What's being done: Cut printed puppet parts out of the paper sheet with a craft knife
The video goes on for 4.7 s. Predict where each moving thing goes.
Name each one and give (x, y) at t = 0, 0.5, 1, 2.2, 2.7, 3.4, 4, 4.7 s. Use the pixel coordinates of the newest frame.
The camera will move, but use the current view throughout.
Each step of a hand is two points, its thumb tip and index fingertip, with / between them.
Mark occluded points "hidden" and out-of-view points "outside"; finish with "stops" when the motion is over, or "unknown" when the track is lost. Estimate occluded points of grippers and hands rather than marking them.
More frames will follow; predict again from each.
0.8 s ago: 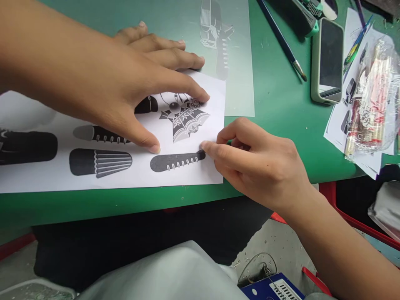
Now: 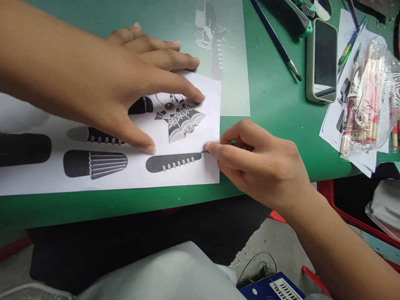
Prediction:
slim red craft knife: (234, 144) (221, 143) (219, 142) (224, 146) (229, 146) (233, 145) (228, 144) (228, 142)
right hand: (228, 149)/(213, 157) (214, 148)/(199, 156) (209, 148)/(196, 155) (214, 150)/(199, 158) (218, 149)/(202, 156) (225, 149)/(207, 156) (215, 151)/(201, 159) (215, 149)/(205, 159)

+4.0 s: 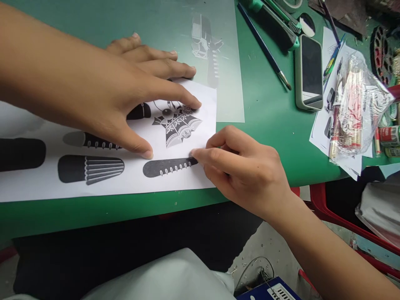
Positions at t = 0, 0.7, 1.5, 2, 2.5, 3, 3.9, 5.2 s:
white paper sheet printed with puppet parts: (98, 152) (98, 151) (99, 151) (99, 151) (99, 150) (98, 150) (87, 105) (59, 180)
slim red craft knife: (224, 149) (224, 148) (227, 151) (231, 151) (233, 152) (224, 173) (243, 158) (251, 148)
left hand: (148, 149)/(190, 108) (147, 151)/(190, 106) (154, 151)/(194, 106) (154, 144)/(196, 106) (152, 148)/(194, 105) (155, 148)/(189, 105) (192, 175)/(219, 129) (175, 189)/(181, 182)
right hand: (212, 156)/(198, 164) (211, 154)/(202, 164) (215, 156)/(202, 163) (220, 155)/(206, 161) (223, 158)/(209, 162) (222, 171)/(209, 180) (219, 157)/(210, 160) (229, 136)/(213, 136)

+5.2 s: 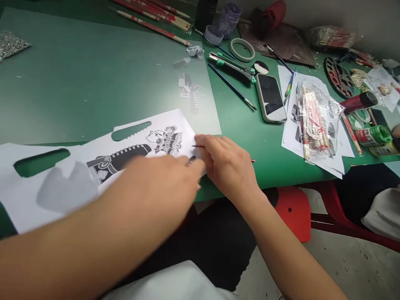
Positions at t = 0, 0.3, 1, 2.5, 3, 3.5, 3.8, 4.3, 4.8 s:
white paper sheet printed with puppet parts: (103, 175) (100, 195) (112, 187) stops
slim red craft knife: (224, 153) (213, 141) (211, 160) (211, 164) (201, 168) (211, 163) (211, 163) (213, 161) (203, 167)
left hand: (170, 184)/(175, 180) (165, 125)/(177, 122) (181, 153)/(191, 136) stops
right hand: (207, 146)/(198, 147) (195, 144)/(186, 146) (193, 157)/(187, 162) (198, 157)/(188, 166) (198, 160)/(189, 166) (194, 156)/(187, 166) (193, 157)/(186, 164) (195, 157)/(187, 164) (199, 161)/(191, 171)

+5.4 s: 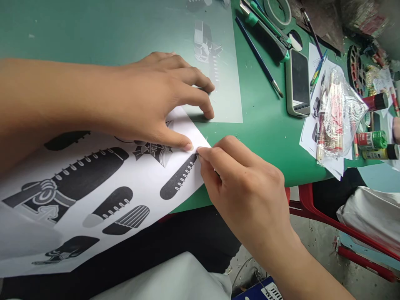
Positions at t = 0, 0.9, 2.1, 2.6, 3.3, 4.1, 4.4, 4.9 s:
white paper sheet printed with puppet parts: (88, 192) (88, 192) (88, 194) (87, 194) (45, 185) (18, 161) (48, 195) (75, 188)
slim red craft knife: (216, 167) (215, 174) (212, 179) (236, 171) (227, 190) (242, 177) (231, 171) (229, 170)
left hand: (194, 147)/(209, 121) (194, 144)/(209, 121) (192, 147)/(207, 121) (192, 144)/(209, 120) (183, 220)/(190, 168) (129, 230)/(154, 205) (168, 162)/(178, 158) (174, 167)/(207, 142)
right hand: (218, 162)/(206, 173) (215, 165)/(208, 185) (208, 167)/(203, 190) (221, 159)/(215, 159) (212, 173)/(204, 175) (206, 182)/(200, 186) (199, 178)/(191, 181) (196, 178)/(192, 184)

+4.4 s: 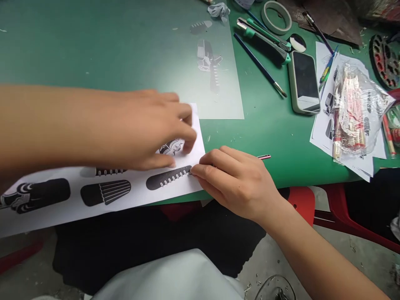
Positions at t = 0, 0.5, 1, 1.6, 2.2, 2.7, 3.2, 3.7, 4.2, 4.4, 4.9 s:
white paper sheet printed with puppet parts: (97, 175) (110, 174) (110, 175) (112, 174) (113, 173) (108, 171) (86, 180) (178, 178) (182, 191) (180, 187) (177, 176)
slim red craft knife: (230, 164) (227, 163) (227, 163) (228, 158) (230, 156) (259, 169) (227, 183) (215, 98) (217, 143) (214, 140) (212, 139)
left hand: (175, 156)/(185, 154) (181, 161)/(210, 140) (182, 165)/(211, 142) (182, 163)/(210, 142) (180, 165)/(210, 142) (174, 164)/(203, 135) (180, 169)/(183, 145) (178, 110)/(179, 100) (147, 154)/(161, 154) (146, 156)/(166, 153) (148, 159)/(168, 153)
right hand: (202, 170)/(195, 173) (200, 170)/(197, 176) (200, 171)/(195, 174) (202, 167)/(198, 174) (204, 165)/(200, 170) (235, 160)/(228, 163) (208, 184)/(209, 173) (204, 107)/(209, 106) (193, 139)/(185, 145) (189, 140)/(185, 149) (189, 141)/(186, 149)

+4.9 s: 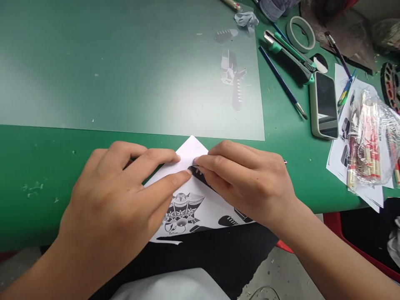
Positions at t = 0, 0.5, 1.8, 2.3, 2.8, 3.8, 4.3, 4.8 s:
slim red craft knife: (239, 163) (215, 164) stops
right hand: (210, 162)/(205, 170) (217, 173)/(211, 187) (218, 174)/(204, 176) (218, 176)/(206, 179) (220, 176)/(206, 177) (226, 178)/(215, 187) (226, 177)/(214, 186) (224, 174)/(219, 187)

